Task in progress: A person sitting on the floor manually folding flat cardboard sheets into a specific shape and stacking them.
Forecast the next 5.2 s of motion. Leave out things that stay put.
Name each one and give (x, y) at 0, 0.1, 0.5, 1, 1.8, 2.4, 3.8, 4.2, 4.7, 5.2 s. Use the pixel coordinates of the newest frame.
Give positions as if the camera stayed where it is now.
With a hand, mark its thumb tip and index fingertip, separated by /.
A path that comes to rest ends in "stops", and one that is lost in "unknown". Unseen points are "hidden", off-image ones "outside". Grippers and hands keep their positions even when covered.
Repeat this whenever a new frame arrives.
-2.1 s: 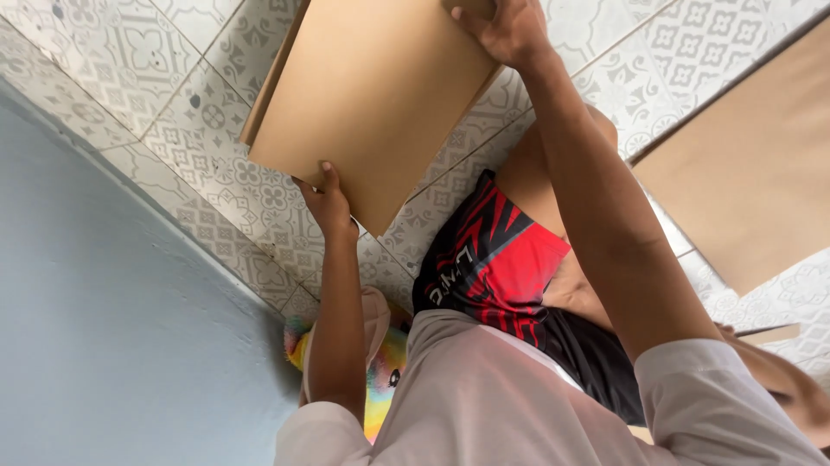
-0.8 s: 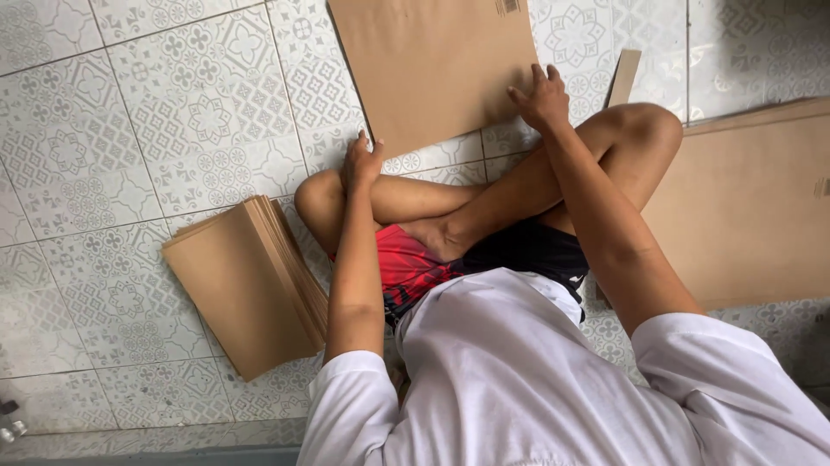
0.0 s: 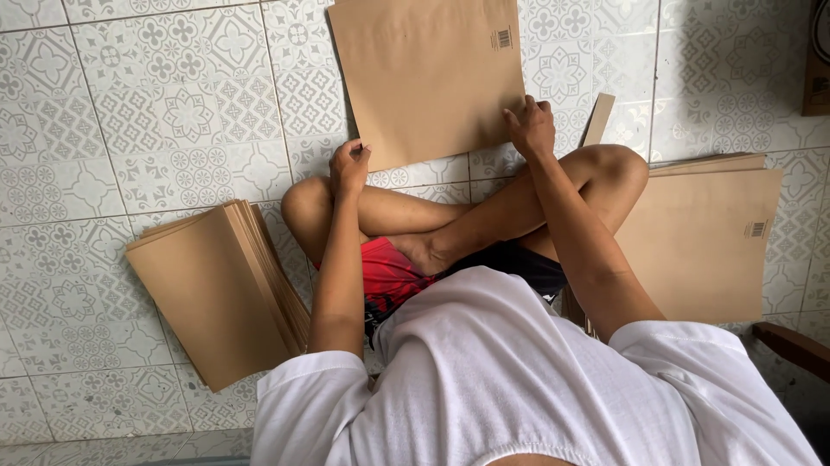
brown cardboard sheet with barcode: (429, 75) (430, 76) (427, 81) (428, 41) (493, 141) (444, 78) (440, 57) (447, 61) (433, 61) (440, 56)
left hand: (370, 148)/(362, 143) (371, 150)/(362, 145) (370, 152)/(362, 141) (350, 124)/(345, 114) (365, 116)/(359, 93) (362, 123)/(380, 100) (372, 147)/(347, 115) (373, 119)/(359, 106) (376, 121)/(362, 104) (391, 118)/(383, 109)
right hand: (504, 113)/(527, 99) (506, 112)/(528, 96) (513, 115)/(522, 94) (535, 66)/(535, 60) (525, 71)/(519, 70) (524, 74)/(519, 69) (527, 77)/(527, 55) (535, 62)/(531, 49) (503, 85)/(520, 45) (510, 89)/(513, 43)

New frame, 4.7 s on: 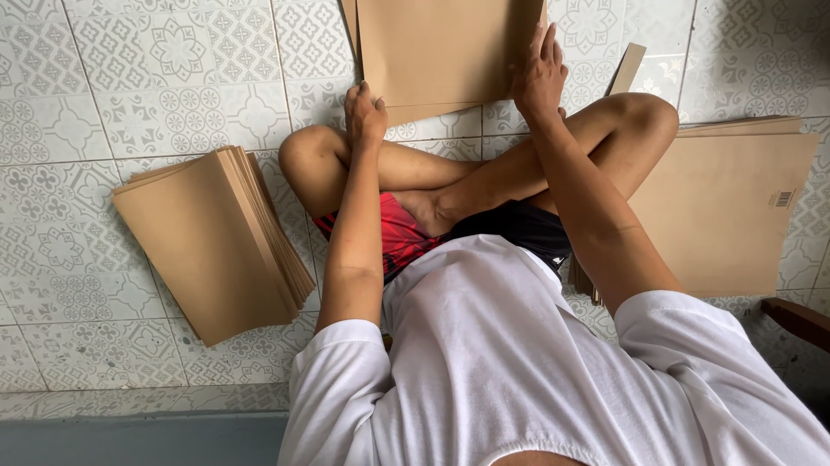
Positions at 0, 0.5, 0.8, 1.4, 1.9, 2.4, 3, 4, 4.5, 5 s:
brown cardboard sheet with barcode: (444, 36) (451, 31) (456, 38) (450, 54) (438, 73) (437, 56) (441, 58) (432, 61) (428, 60) (436, 61)
left hand: (379, 100)/(364, 81) (396, 99)/(387, 88) (394, 112)/(380, 69) (366, 122)/(350, 64) (373, 136)/(359, 83) (368, 113)/(359, 90) (373, 125)/(363, 87) (371, 108)/(364, 95) (371, 110)/(365, 107) (369, 103)/(361, 98)
right hand: (519, 65)/(541, 22) (526, 70)/(533, 19) (533, 75)/(537, 63) (541, 71)/(563, 12) (520, 104)/(519, 59) (517, 90)/(524, 63) (520, 95)/(518, 56) (486, 85)/(507, 41) (395, 114)/(394, 85) (499, 85)/(525, 43)

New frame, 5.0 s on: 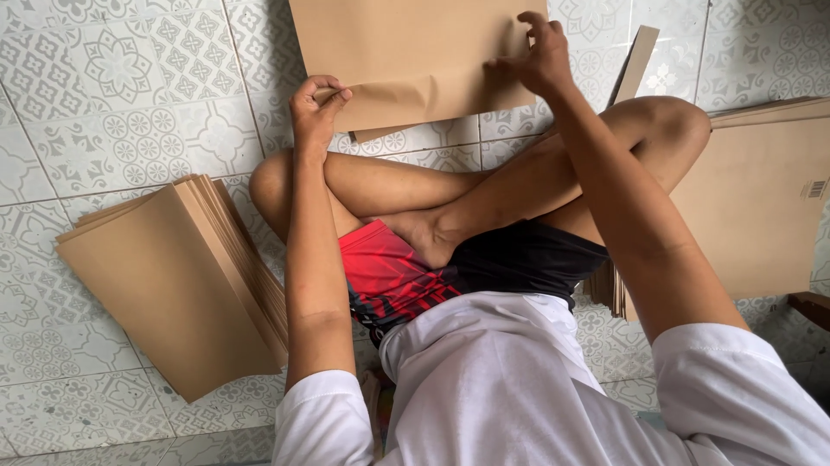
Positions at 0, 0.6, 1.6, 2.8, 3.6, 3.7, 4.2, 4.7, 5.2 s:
brown cardboard sheet with barcode: (420, 43) (426, 38) (419, 22) (411, 15) (418, 35) (417, 37) (417, 50) (422, 60) (422, 53)
left hand: (350, 95)/(340, 89) (351, 100)/(337, 70) (359, 77)/(347, 50) (366, 64)/(368, 63) (363, 91)/(370, 77) (368, 101)/(373, 77) (368, 109)/(389, 82) (372, 110)/(390, 93) (428, 90)/(410, 75)
right hand: (490, 66)/(517, 18) (509, 66)/(509, 30) (484, 41)/(503, 9) (471, 41)/(487, 11) (475, 72)/(452, 51) (476, 77)/(453, 54) (474, 83)/(455, 54) (470, 84)/(455, 56) (466, 125)/(453, 60)

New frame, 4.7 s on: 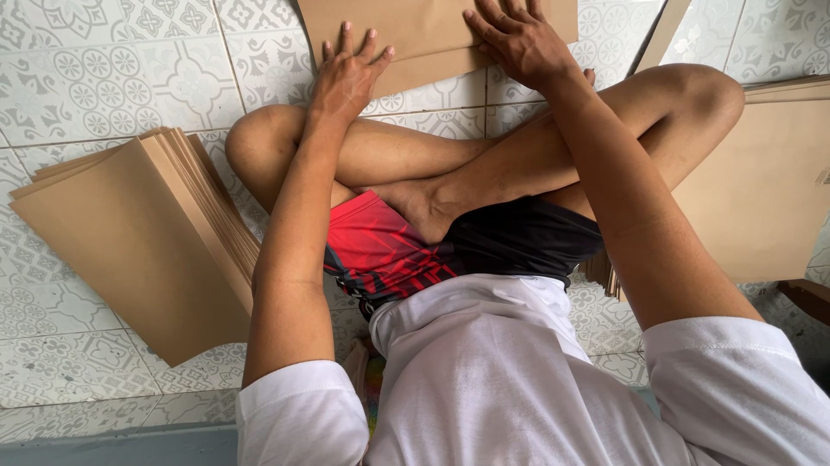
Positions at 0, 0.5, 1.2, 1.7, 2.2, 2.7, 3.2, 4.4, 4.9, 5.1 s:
brown cardboard sheet with barcode: (428, 13) (429, 4) (427, 11) outside outside (424, 2) outside outside stops
left hand: (368, 70)/(390, 50) (433, 49)/(413, 31) (370, 55)/(314, 21) (366, 56)/(312, 23) (360, 59)/(308, 28) (324, 75)/(296, 31) (327, 75)/(316, 60) outside outside (360, 72)/outside
right hand: (481, 46)/(467, 11) (473, 94)/(464, 16) (466, 94)/(462, 15) (372, 101)/(360, 29) (493, 55)/outside (532, 29)/outside (533, 44)/(549, 25) outside unknown

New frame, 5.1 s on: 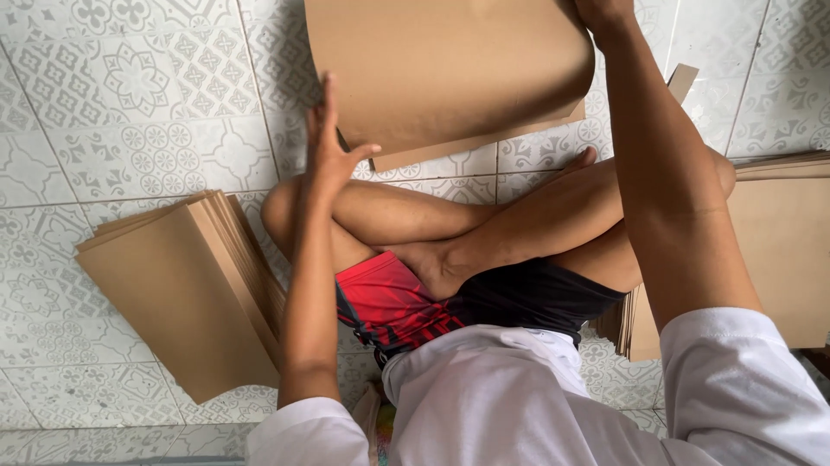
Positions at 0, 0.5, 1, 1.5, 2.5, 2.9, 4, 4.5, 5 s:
brown cardboard sheet with barcode: (450, 80) (449, 82) (445, 87) (442, 83) (445, 87) (446, 87) (447, 97) (446, 98) (432, 88)
left hand: (375, 147)/(327, 75) (362, 144)/(348, 94) (370, 156)/(350, 100) (372, 149)/(361, 112) (402, 153)/(414, 130) (400, 148)/(411, 130) (402, 152)/(408, 124) (420, 174)/(409, 126) (521, 101)/(518, 64)

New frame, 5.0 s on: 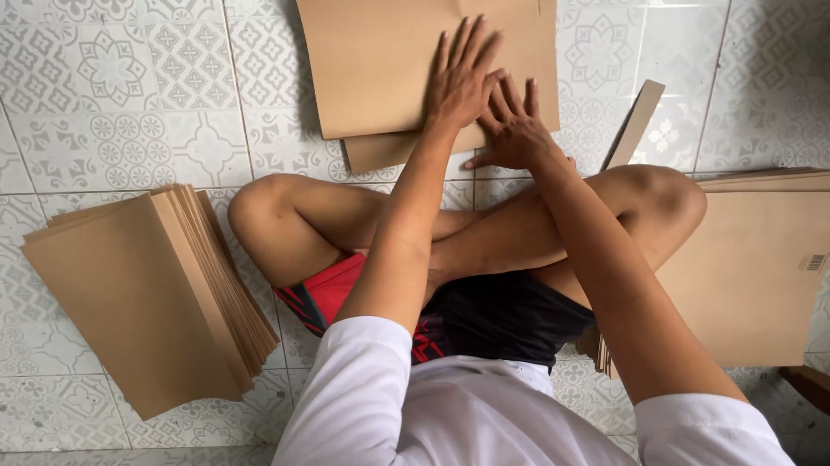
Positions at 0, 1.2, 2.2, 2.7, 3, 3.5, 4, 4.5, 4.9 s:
brown cardboard sheet with barcode: (421, 54) (424, 60) (435, 69) (436, 44) (428, 50) (415, 52) (392, 58) (401, 45) (406, 106)
left hand: (509, 69)/(506, 32) (360, 70)/(316, 49) (362, 78)/(321, 54) (369, 104)/(345, 81) (391, 123)/(401, 131) (370, 112)/(378, 121) (366, 107)/(344, 107) (375, 93)/(353, 105) (368, 160)/(361, 143)
right hand: (467, 171)/(472, 93) (391, 105)/(413, 61) (523, 47)/(549, 16) (521, 106)/(543, 81) (514, 116)/(525, 110) (493, 135)/(496, 102) (439, 190)/(441, 159) (432, 176)/(436, 137) (472, 91)/(501, 60)

